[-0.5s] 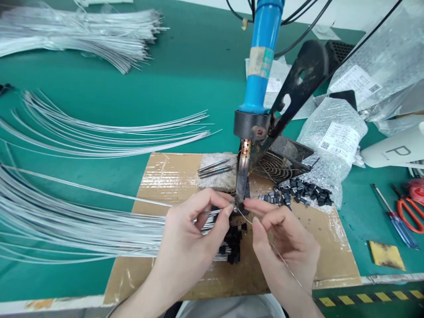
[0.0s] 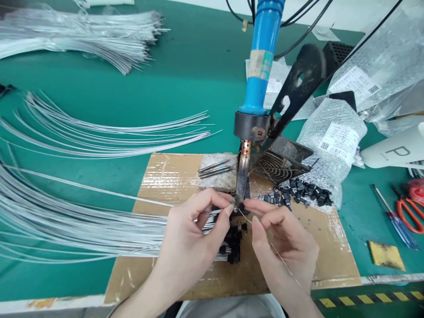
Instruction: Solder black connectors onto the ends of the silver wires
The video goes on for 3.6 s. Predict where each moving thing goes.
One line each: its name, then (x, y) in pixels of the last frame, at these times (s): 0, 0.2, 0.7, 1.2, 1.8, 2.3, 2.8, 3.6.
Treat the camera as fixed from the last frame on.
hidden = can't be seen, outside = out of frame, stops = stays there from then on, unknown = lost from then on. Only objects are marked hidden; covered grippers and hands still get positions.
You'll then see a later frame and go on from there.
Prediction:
thin solder wire: (275, 250) (275, 250) (274, 251) (273, 251) (268, 254) stops

